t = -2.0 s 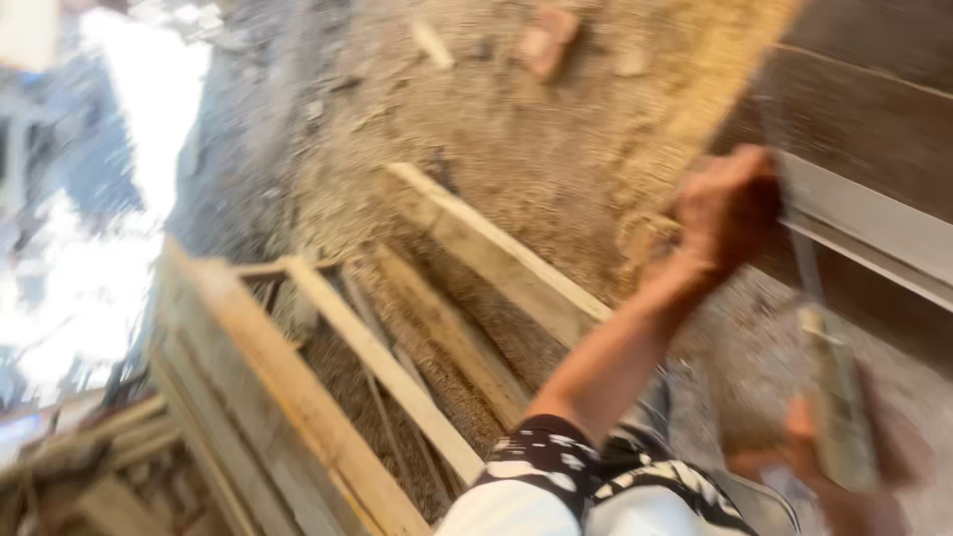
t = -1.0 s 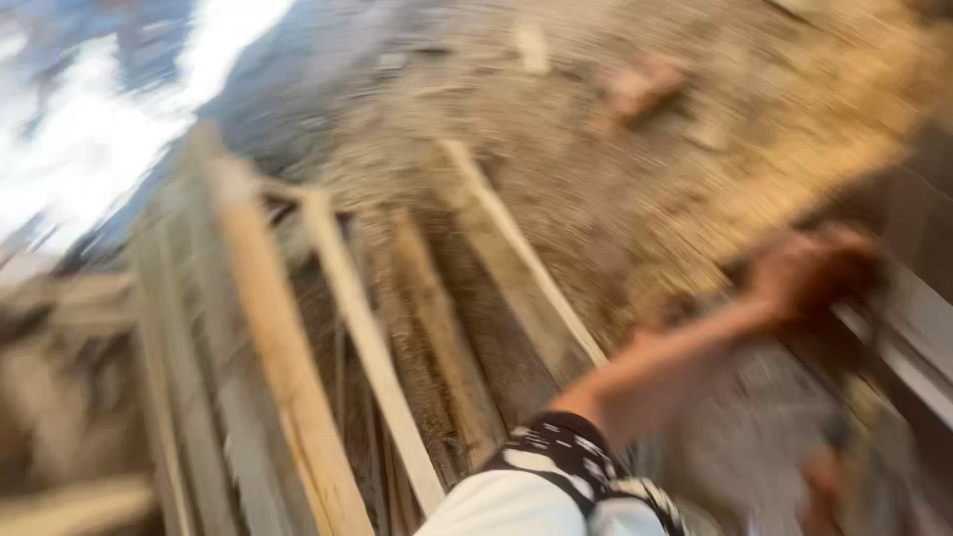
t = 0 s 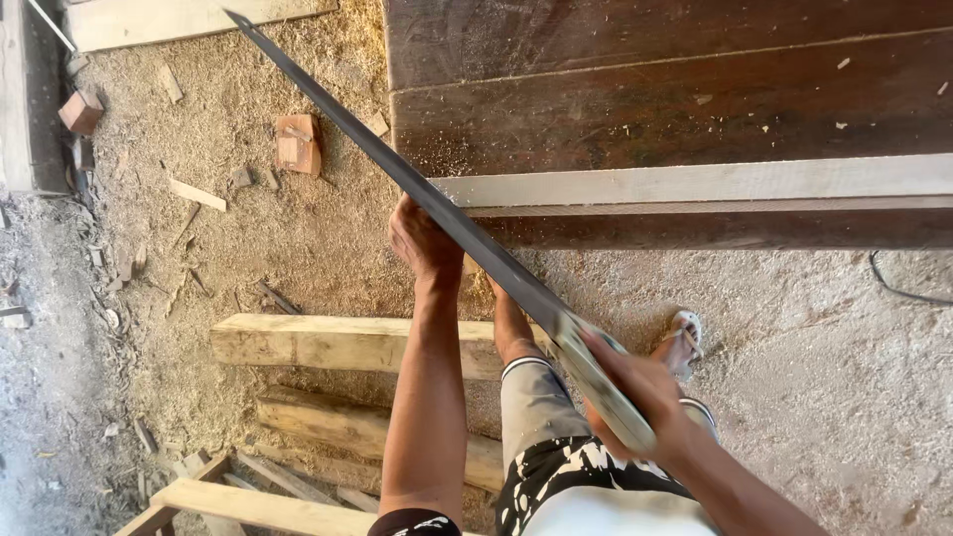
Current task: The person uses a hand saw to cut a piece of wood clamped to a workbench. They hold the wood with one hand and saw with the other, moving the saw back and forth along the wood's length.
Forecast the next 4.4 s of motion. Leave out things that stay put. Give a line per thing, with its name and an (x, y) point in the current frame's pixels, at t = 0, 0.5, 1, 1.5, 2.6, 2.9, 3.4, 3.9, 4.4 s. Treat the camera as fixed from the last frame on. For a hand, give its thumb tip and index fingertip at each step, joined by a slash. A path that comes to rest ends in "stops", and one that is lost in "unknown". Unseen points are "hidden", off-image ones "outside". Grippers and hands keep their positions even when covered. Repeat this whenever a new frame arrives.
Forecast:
hand saw with pale handle: (476, 246) (444, 212) (409, 192) (479, 241) (430, 196) (511, 267) (550, 315) (548, 329) (592, 356)
right hand: (594, 391)/(591, 334) (550, 349)/(562, 294) (531, 358)/(532, 294) (586, 399)/(587, 334) (546, 356)/(541, 286) (601, 407)/(592, 349) (637, 444)/(629, 388) (642, 495)/(635, 416) (683, 530)/(690, 437)

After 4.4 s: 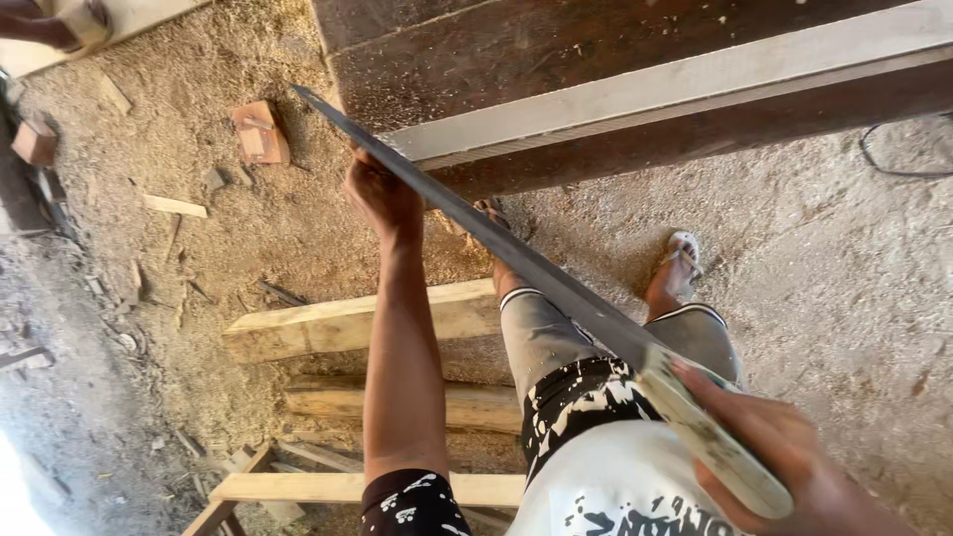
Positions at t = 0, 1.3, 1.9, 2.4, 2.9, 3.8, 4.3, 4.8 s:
hand saw with pale handle: (566, 295) (393, 159) (413, 214) (414, 200) (524, 294) (445, 206) (367, 149) (319, 116)
left hand: (380, 149)/(394, 173) (384, 151)/(402, 161) (376, 130)/(409, 148) (361, 138)/(401, 157) (367, 169)/(395, 161) (361, 134)/(406, 154) (379, 147)/(403, 159) (359, 143)/(388, 158)
right hand: (675, 442)/(667, 354) (505, 323)/(488, 226) (510, 304)/(488, 232) (451, 252)/(437, 190) (434, 249)/(418, 190) (523, 301)/(499, 230) (488, 289)/(462, 205) (444, 250)/(421, 162)

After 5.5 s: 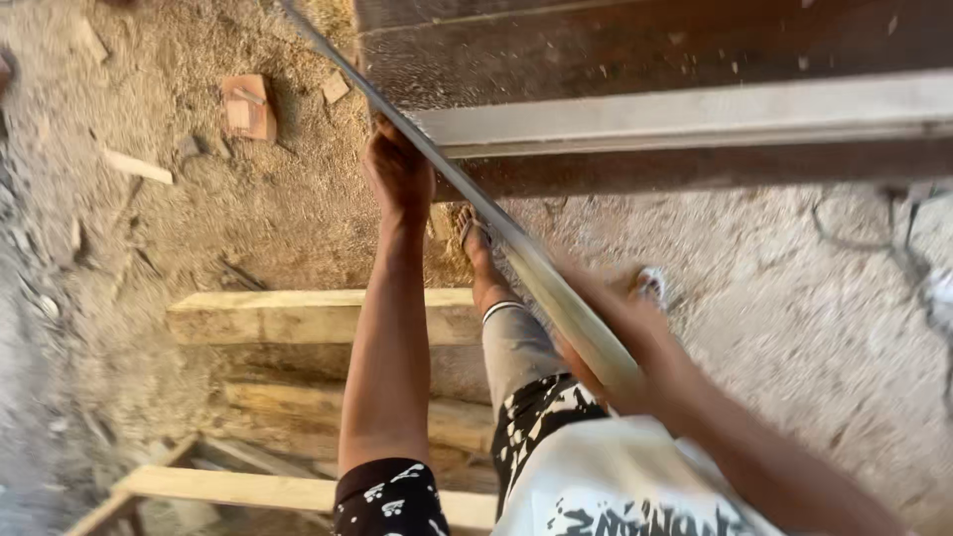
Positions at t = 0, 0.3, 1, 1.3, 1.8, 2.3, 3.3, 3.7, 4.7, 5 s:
hand saw with pale handle: (476, 199) (470, 180) (402, 127) (399, 108) (394, 84) (444, 161) (575, 272) (503, 223) (484, 187) (343, 60)
left hand: (387, 115)/(419, 146) (398, 115)/(425, 146) (405, 123)/(431, 139) (369, 140)/(410, 147) (375, 123)/(397, 131) (410, 129)/(424, 143) (412, 110)/(438, 139) (408, 104)/(435, 138) (398, 112)/(417, 134) (386, 123)/(414, 114)
right hand: (562, 347)/(542, 258) (546, 297)/(532, 232) (458, 225)/(455, 150) (465, 263)/(459, 163) (486, 260)/(481, 182) (527, 298)/(519, 232) (623, 331)/(609, 286) (572, 316)/(562, 262) (570, 330)/(563, 256) (408, 181)/(406, 123)

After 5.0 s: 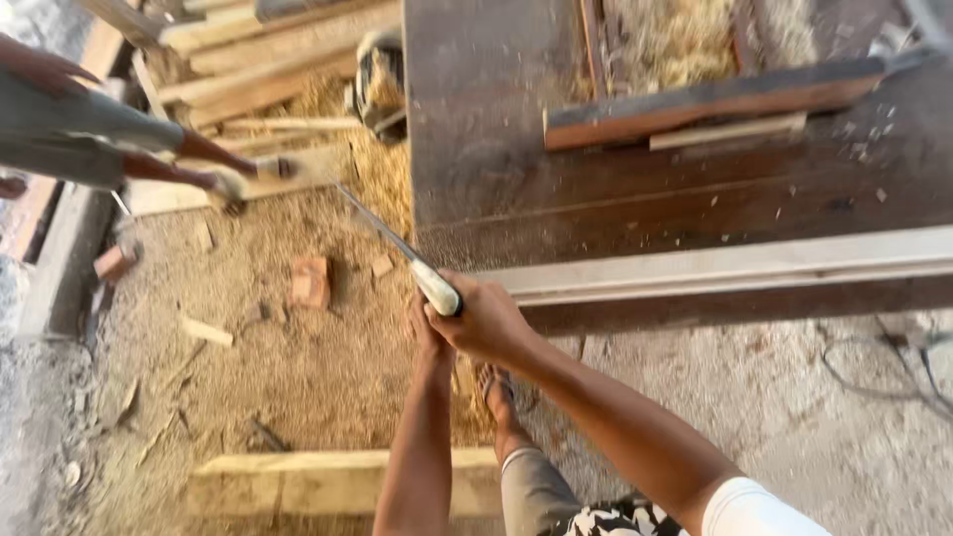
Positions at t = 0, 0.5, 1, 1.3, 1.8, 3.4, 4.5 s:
hand saw with pale handle: (405, 250) (436, 300) (442, 275) (514, 345) (421, 249) (436, 262) (571, 388)
left hand: (423, 290)/(444, 284) (427, 277)/(445, 291) (419, 282)/(423, 282) (405, 290)/(413, 291) (409, 281)/(418, 279) (415, 291)/(416, 287) (437, 278)/(460, 297)
right hand: (440, 322)/(441, 285) (471, 355)/(465, 305) (516, 381)/(510, 349) (592, 490)/(585, 403) (493, 377)/(484, 314) (498, 366)/(493, 306) (653, 490)/(637, 431)

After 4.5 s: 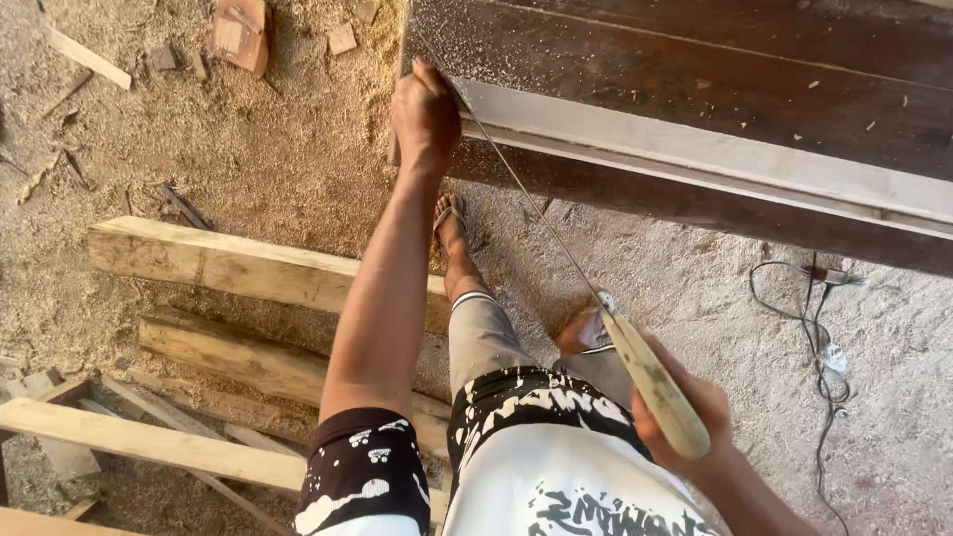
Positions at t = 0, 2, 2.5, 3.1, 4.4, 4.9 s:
hand saw with pale handle: (573, 262) (466, 107) (554, 225) (440, 51) (463, 93) (512, 157)
left hand: (424, 68)/(448, 105) (386, 89)/(397, 98) (417, 58)/(434, 79) (435, 59)/(457, 87) (425, 64)/(445, 91) (430, 65)/(448, 93)
right hand: (625, 383)/(638, 331) (511, 249)/(525, 178) (587, 326)/(607, 258) (456, 128)/(462, 72) (498, 176)/(503, 113) (540, 243)/(546, 188)

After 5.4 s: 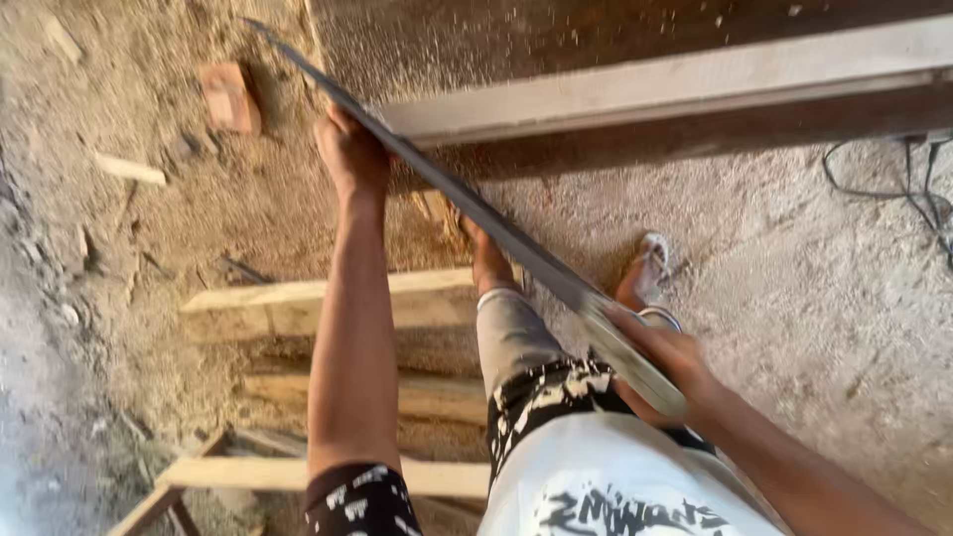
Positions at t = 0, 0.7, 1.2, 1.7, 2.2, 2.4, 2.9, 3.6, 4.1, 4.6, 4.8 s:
hand saw with pale handle: (491, 223) (447, 195) (532, 262) (466, 226) (321, 99) (525, 256) (390, 142) (405, 176) (320, 115) (391, 142) (413, 164)
left hand: (332, 110)/(351, 114) (351, 107)/(372, 117) (358, 107)/(379, 116) (347, 116)/(370, 119) (354, 104)/(388, 116) (348, 100)/(386, 124) (334, 82)/(360, 94) (315, 96)/(335, 92) (326, 101)/(349, 97) (346, 90)/(377, 107) (334, 96)/(362, 100)
right hand: (597, 340)/(594, 282) (548, 293)/(526, 232) (643, 392)/(635, 329) (558, 340)/(549, 267) (413, 192)/(398, 131) (613, 356)/(608, 302) (484, 245)/(466, 174) (504, 295)/(488, 216) (410, 212)/(389, 127) (465, 235)/(445, 168) (502, 274)/(485, 208)

